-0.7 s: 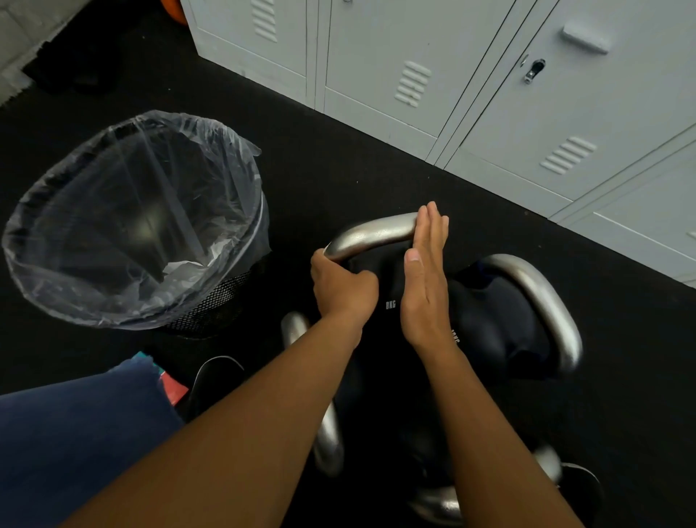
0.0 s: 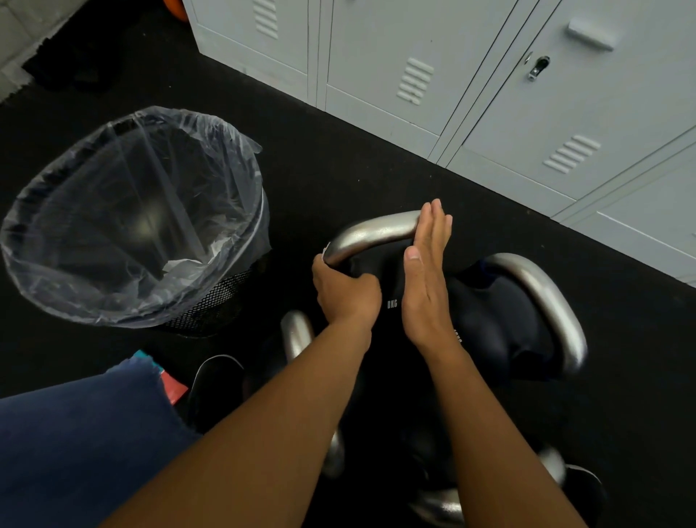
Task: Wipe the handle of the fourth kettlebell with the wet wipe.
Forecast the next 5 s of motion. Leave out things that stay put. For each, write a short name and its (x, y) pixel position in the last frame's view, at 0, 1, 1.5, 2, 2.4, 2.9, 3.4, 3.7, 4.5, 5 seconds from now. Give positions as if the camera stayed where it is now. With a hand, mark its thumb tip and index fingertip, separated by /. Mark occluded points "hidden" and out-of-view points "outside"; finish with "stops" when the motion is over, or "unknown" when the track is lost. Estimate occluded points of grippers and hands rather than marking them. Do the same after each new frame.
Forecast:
white wet wipe: (324, 251) (325, 249) (318, 253) (321, 241) (360, 215) (368, 207) (379, 216) (410, 218) (413, 217) (404, 215)
left hand: (364, 281)/(324, 250) (365, 283)/(322, 247) (367, 292)/(315, 254) (366, 290)/(318, 247) (399, 266)/(355, 221) (388, 253)/(350, 214) (361, 277)/(334, 220) (360, 330)/(340, 238) (350, 312)/(343, 225) (345, 300)/(341, 219)
right hand: (414, 245)/(430, 209) (414, 245)/(429, 210) (415, 246)/(428, 210) (418, 247)/(428, 209) (427, 245)/(427, 212) (359, 236)/(344, 204) (356, 251)/(352, 219) (389, 246)/(398, 207) (400, 241)/(406, 204) (376, 247)/(380, 208)

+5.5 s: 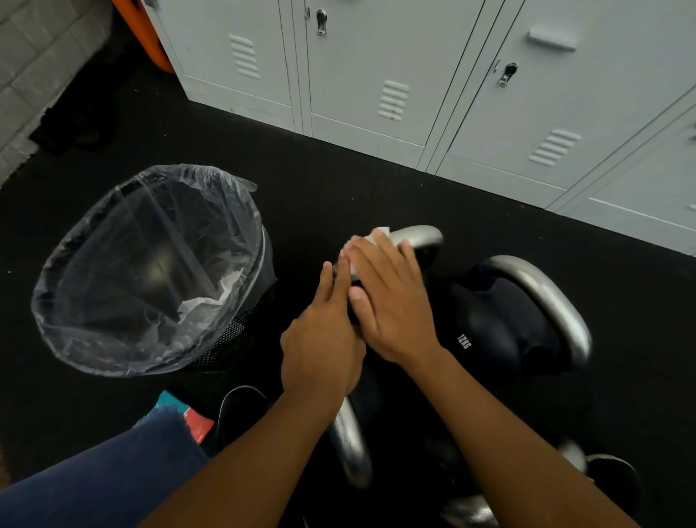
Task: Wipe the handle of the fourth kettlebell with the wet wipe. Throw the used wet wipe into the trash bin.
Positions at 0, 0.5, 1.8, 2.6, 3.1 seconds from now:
white wet wipe: (373, 237) (382, 240) (436, 231) (419, 237) (243, 250)
left hand: (353, 318)/(338, 247) (350, 322)/(339, 245) (347, 319)/(338, 240) (349, 294)/(339, 247) (220, 268)/(193, 248)
right hand: (358, 280)/(354, 242) (376, 270)/(369, 233) (450, 239)/(431, 222) (428, 258)/(424, 223) (260, 255)/(264, 243)

